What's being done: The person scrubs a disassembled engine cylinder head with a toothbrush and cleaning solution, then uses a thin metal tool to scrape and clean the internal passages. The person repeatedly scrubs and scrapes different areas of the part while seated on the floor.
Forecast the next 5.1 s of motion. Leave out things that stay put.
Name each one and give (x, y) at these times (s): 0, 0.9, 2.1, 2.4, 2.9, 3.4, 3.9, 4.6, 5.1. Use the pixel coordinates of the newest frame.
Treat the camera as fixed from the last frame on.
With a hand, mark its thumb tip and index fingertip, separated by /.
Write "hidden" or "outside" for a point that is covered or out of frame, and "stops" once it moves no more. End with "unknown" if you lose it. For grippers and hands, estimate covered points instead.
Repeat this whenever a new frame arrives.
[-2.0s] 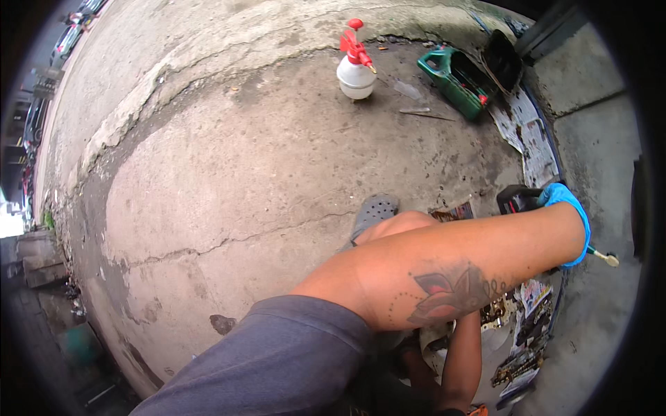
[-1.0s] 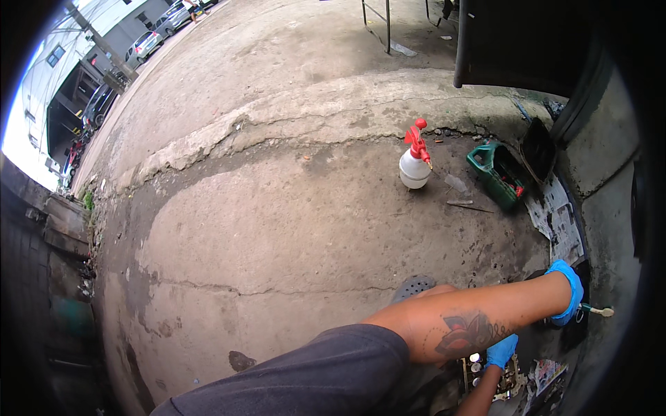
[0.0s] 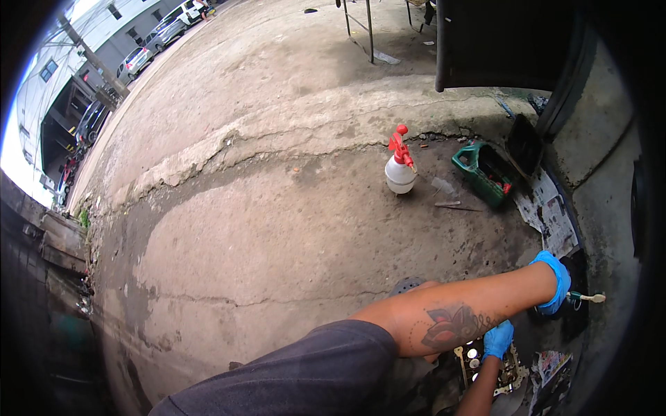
right hand: (497, 323)/(496, 326) (492, 326)/(492, 331) (492, 320)/(489, 328) (492, 319)/(490, 327) (496, 318)/(494, 323) (496, 319)/(494, 327) (484, 330)/(483, 337) (488, 329)/(488, 334) (488, 328)/(489, 334)

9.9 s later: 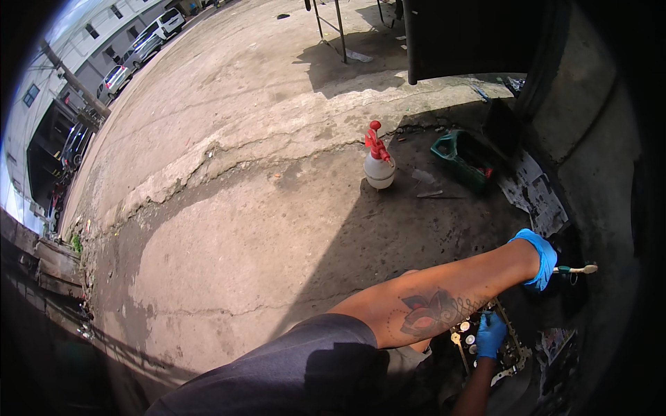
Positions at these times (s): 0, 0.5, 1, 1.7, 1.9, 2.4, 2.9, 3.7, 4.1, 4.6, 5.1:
right hand: (485, 317)/(486, 315) (483, 321)/(484, 319) (481, 319)/(482, 319) (481, 318)/(483, 319) (483, 318)/(484, 318) (483, 318)/(484, 318) (483, 316)/(484, 318) (490, 309)/(492, 308) (481, 314)/(483, 313) (488, 311)/(489, 306) (485, 304)/(487, 302)

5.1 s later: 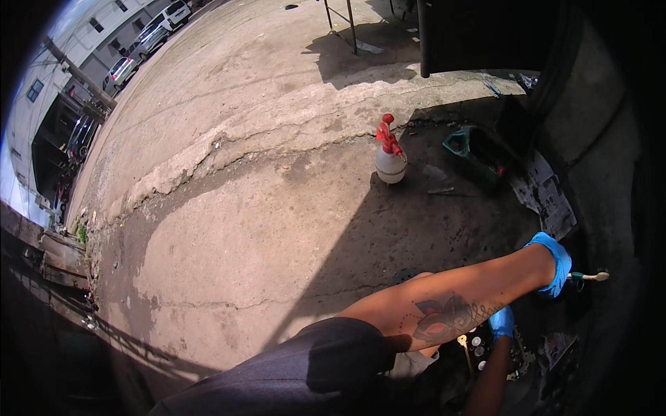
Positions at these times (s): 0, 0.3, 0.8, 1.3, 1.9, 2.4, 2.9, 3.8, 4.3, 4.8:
right hand: (492, 305)/(494, 303) (485, 303)/(490, 300) (482, 300)/(491, 292) (479, 300)/(487, 289) (478, 300)/(484, 290) (473, 303)/(477, 294) (481, 318)/(485, 310) (497, 313)/(496, 317) (496, 313)/(495, 319) (498, 306)/(498, 309)

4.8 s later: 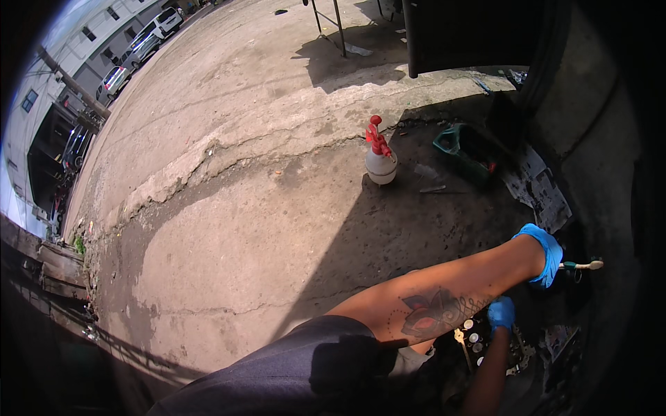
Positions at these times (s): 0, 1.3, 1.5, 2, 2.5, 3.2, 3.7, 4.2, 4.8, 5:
thin metal scraping tool: hidden hidden hidden hidden hidden (491, 319) (500, 306) (490, 310) hidden hidden
left hand: (538, 283)/(540, 272) (540, 284)/(539, 274) (547, 276)/(533, 270) (545, 276)/(532, 269) (549, 278)/(535, 271) (549, 282)/(535, 275) (549, 283)/(535, 277) (550, 285)/(537, 278) (549, 277)/(535, 271) (550, 268)/(531, 262)
right hand: (495, 301)/(495, 304) (465, 299)/(472, 290) (469, 312)/(474, 308) (482, 323)/(482, 319) (488, 321)/(492, 321) (488, 318)/(487, 319) (496, 307)/(497, 310) (488, 310)/(488, 312) (483, 313)/(483, 318) (470, 322)/(470, 324)

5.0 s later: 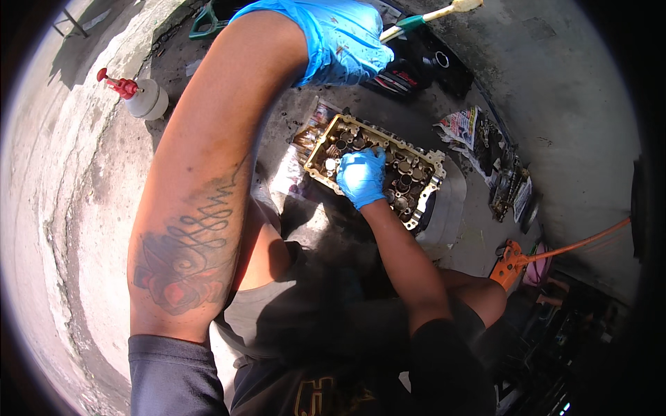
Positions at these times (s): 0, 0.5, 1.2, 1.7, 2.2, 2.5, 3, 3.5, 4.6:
green and cream toothbrush: (412, 23) (391, 25) (365, 25) (347, 64) (363, 169) (449, 97) (435, 108) (416, 92) (438, 113)
thin metal scraping tool: hidden hidden (431, 151) (509, 216) (507, 192) (492, 183) (439, 186) (419, 179) (394, 138)
left hand: (385, 58)/(348, 67) (380, 61)/(334, 58) (361, 65)/(327, 64) (344, 97)/(317, 103) (359, 202)/(342, 195) (441, 144)/(415, 129) (413, 125)/(380, 111) (400, 122)/(365, 116) (409, 128)/(381, 118)
right hand: (345, 168)/(346, 169) (340, 160)/(342, 162) (429, 158)/(425, 158) (513, 217)/(505, 215) (509, 196)/(503, 192) (490, 190)/(483, 185) (444, 193)/(439, 187) (425, 185)/(420, 180) (391, 140)/(391, 138)

